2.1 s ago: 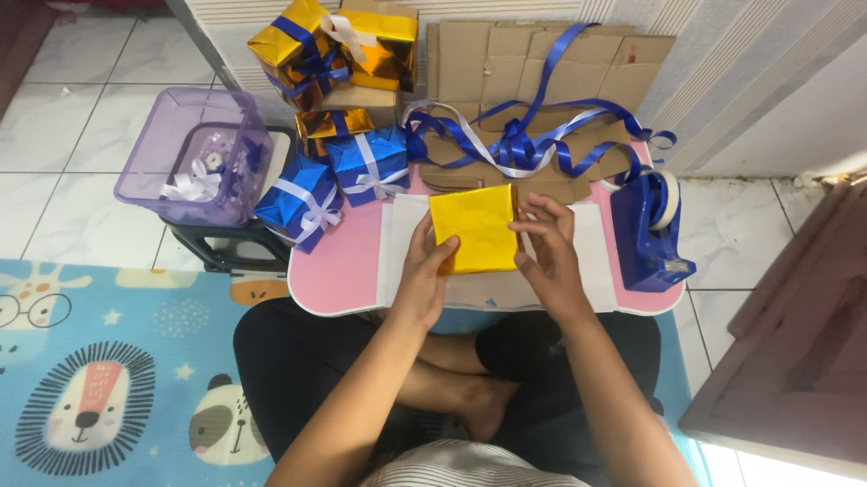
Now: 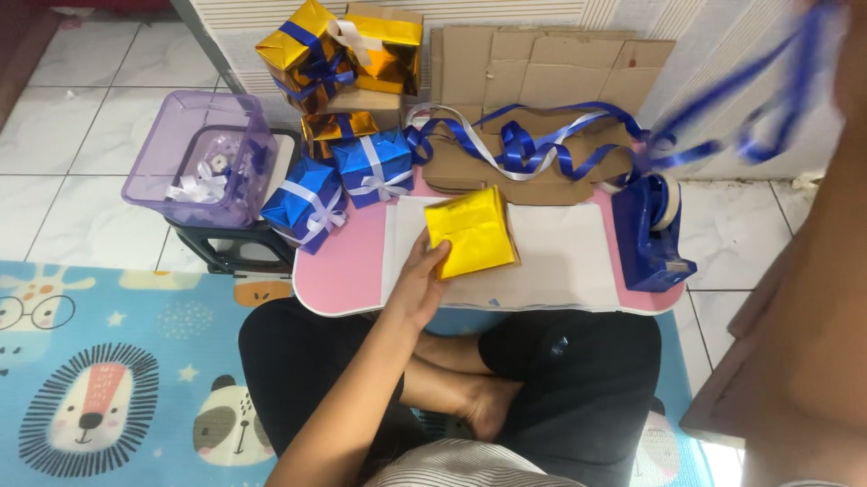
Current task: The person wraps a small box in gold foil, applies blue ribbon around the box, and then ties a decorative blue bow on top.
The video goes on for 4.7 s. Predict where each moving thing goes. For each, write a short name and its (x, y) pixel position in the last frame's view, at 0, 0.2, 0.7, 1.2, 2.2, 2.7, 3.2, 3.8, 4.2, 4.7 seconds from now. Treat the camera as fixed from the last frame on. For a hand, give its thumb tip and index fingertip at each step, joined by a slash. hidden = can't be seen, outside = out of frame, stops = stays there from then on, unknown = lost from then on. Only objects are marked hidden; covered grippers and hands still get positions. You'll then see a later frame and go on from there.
gold foil-wrapped box: (471, 233) (473, 232) (483, 230) (475, 238) (501, 258) (500, 257) (486, 261) (498, 266) stops
blue satin ribbon: (725, 101) (614, 177) (617, 218) (550, 238) (587, 259) (569, 237) (524, 227) (446, 256) (546, 264) (549, 255)
left hand: (451, 237)/(438, 218) (440, 248)/(453, 230) (447, 236)/(465, 225) (455, 244)/(446, 218) (482, 258)/(469, 236) (492, 255)/(460, 234) (478, 254)/(460, 210) (406, 207)/(404, 163) (413, 162)/(426, 139) (438, 141)/(377, 61)
right hand: (729, 43)/(684, 13) (614, 117)/(579, 91) (506, 249)/(483, 200) (591, 245)/(562, 211) (687, 265)/(685, 252) (645, 198)/(640, 176) (517, 227)/(513, 206) (524, 227)/(527, 202) (604, 206)/(598, 197) (672, 185)/(672, 174)

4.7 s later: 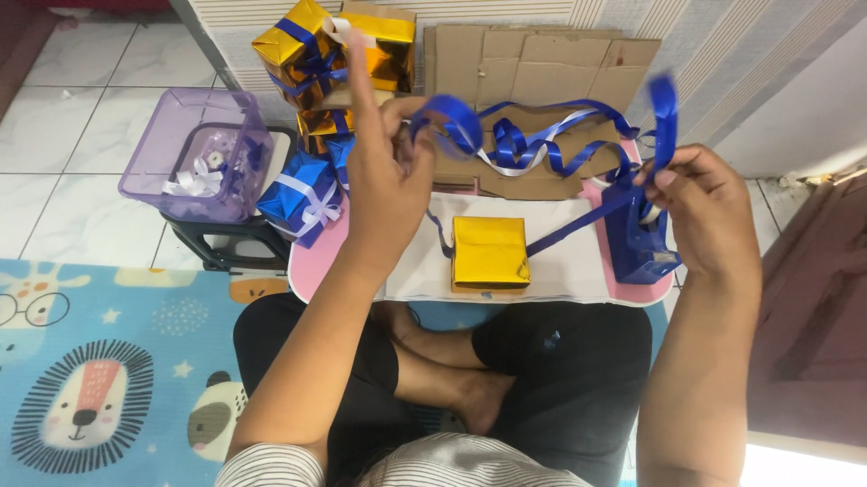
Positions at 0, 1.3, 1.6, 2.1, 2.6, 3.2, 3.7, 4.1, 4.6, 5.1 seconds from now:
blue satin ribbon: (539, 245) (541, 249) (540, 251) (539, 246) (538, 245) (544, 242) (544, 241) (547, 239) (543, 236) (546, 228)
left hand: (432, 133)/(372, 53) (464, 129)/(480, 142) (487, 115)/(507, 106) (538, 55)/(565, 37) (563, 55)/(590, 48) (586, 80)/(609, 80) (585, 58)/(607, 36) (593, 77)/(608, 43) (571, 70)/(597, 34) (570, 86)/outside
right hand: (659, 179)/(658, 168) (727, 111)/(723, 85) (670, 79)/(669, 61) (650, 44)/(637, 31) (623, 36)/outside (633, 45)/(611, 24) (624, 73)/(618, 38) (627, 40)/(646, 39) (634, 30)/(642, 35) (622, 42)/(635, 46)

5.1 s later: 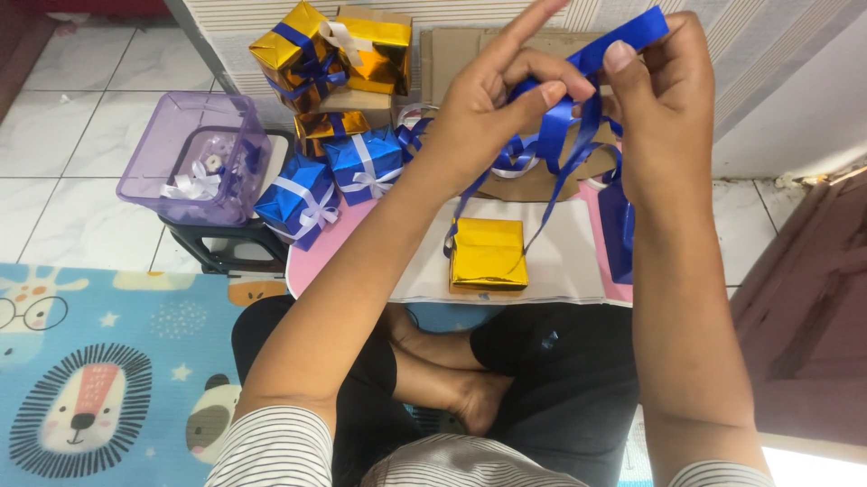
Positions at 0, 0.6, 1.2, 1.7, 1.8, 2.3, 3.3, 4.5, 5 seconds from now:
blue satin ribbon: (540, 227) (543, 223) (545, 221) (545, 209) (542, 196) (487, 239) (484, 250) stops
left hand: (563, 87)/outside (566, 104)/(586, 57) (567, 107)/(569, 89) (516, 105)/(518, 92) (476, 118)/(474, 92) (314, 185)/(311, 180) (319, 279)/(320, 267) (441, 231)/(440, 233) (439, 235)/(443, 235)
right hand: (613, 44)/(627, 48) (624, 69)/(638, 76) (625, 73)/(642, 73) (664, 103)/(681, 109) (689, 130)/(703, 134) (736, 235)/(749, 231) (691, 289)/(687, 280) (535, 258)/(525, 248) (541, 256)/(533, 261)

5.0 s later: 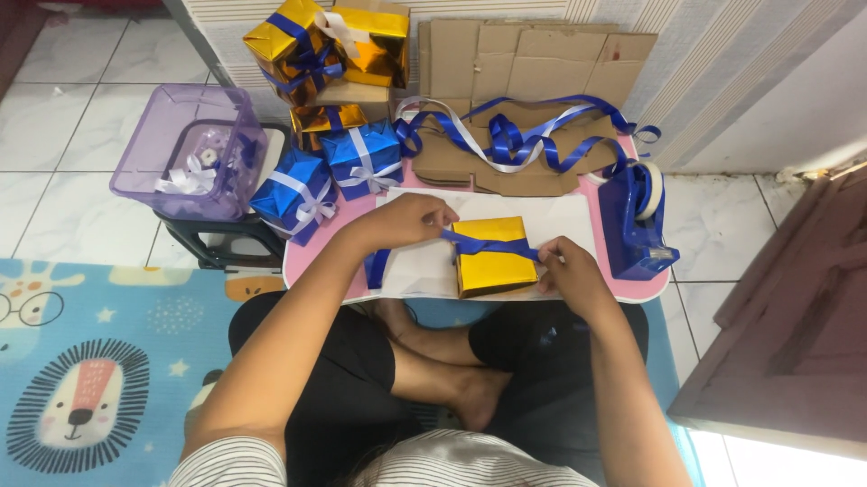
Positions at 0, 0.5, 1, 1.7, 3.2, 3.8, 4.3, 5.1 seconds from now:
gold foil-wrapped box: (494, 256) (489, 252) (489, 252) (495, 256) (494, 253) (490, 254) (500, 252) (511, 262)
blue satin ribbon: (490, 246) (488, 247) (489, 250) (493, 247) (493, 245) (493, 246) (502, 246) (513, 259)
left hand: (439, 232)/(442, 233) (456, 238)/(455, 241) (474, 233)/(467, 228) (461, 218)/(460, 220) (466, 205)/(466, 212) (466, 208)/(463, 218) (470, 214)/(473, 233) (468, 219)/(459, 242)
right hand: (542, 254)/(533, 258) (541, 257)/(532, 263) (538, 262)/(531, 266) (546, 264)/(538, 266) (523, 278)/(520, 294) (526, 275)/(514, 280) (549, 276)/(549, 291) (569, 292)/(571, 300)

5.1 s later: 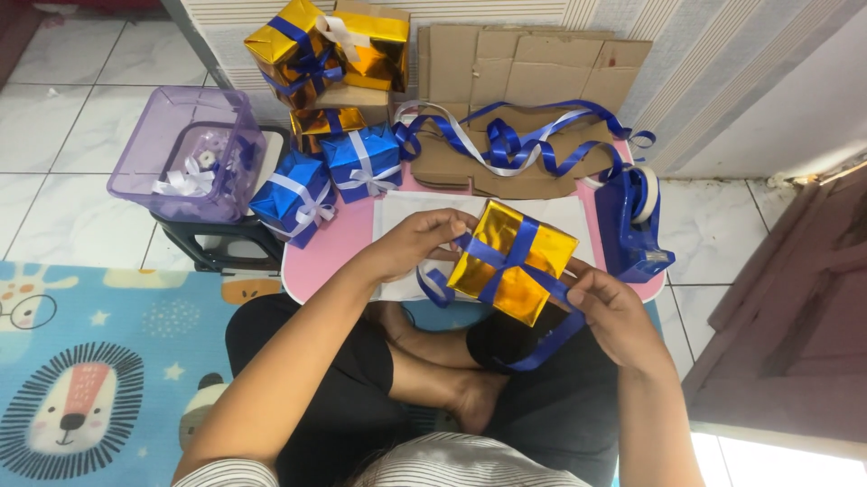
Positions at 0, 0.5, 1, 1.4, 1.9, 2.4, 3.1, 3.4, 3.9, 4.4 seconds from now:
gold foil-wrapped box: (512, 261) (513, 259) (525, 270) (539, 271) (562, 297) (557, 311) (529, 306) (500, 270) (475, 258) (473, 260)
blue satin ribbon: (512, 260) (513, 255) (524, 277) (535, 290) (569, 315) (563, 322) (527, 304) (490, 269) (468, 257) (467, 259)
left hand: (468, 220)/(459, 243) (468, 216)/(463, 243) (474, 236)/(470, 256) (475, 260)/(471, 258) (457, 298)/(466, 293) (460, 294)/(464, 290) (444, 279)/(467, 271) (445, 264)/(456, 262) (439, 256)/(441, 259) (435, 249)/(438, 259)
right hand: (567, 293)/(569, 301) (575, 288)/(575, 287) (572, 287)/(561, 282) (584, 282)/(578, 281) (616, 289)/(600, 272) (621, 311)/(613, 296) (571, 305)/(554, 281) (549, 270)/(538, 264) (524, 264)/(515, 263) (538, 270)/(518, 267)

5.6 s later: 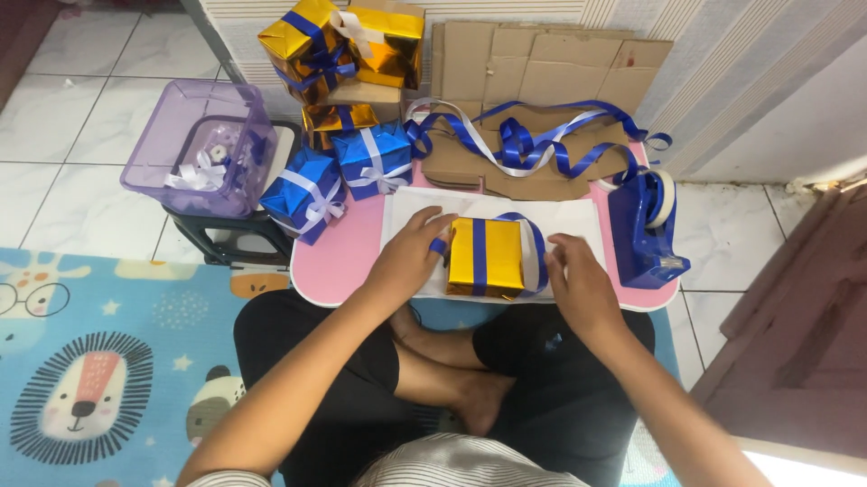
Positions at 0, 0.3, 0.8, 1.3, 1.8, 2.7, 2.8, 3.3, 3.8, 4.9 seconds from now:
gold foil-wrapped box: (486, 257) (484, 256) (486, 254) (484, 242) stops
blue satin ribbon: (480, 254) (477, 252) (479, 252) (478, 240) (485, 238) stops
left hand: (447, 239)/(456, 221) (438, 261)/(459, 222) (446, 247)/(460, 220) (461, 237)/(470, 214) (462, 251)/(479, 204) (462, 249)/(484, 215) (463, 248)/(484, 216) (460, 243)/(479, 207) (460, 243)/(478, 204) (457, 230)/(480, 206)
right hand: (544, 259)/(541, 242) (512, 276)/(529, 256) (517, 258)/(533, 234) (527, 244)/(532, 206) (544, 231)/(564, 190) (580, 212)/(595, 179) (570, 197)/(584, 165) (520, 195)/(558, 144) (486, 276)/(486, 223) (488, 278)/(488, 227)

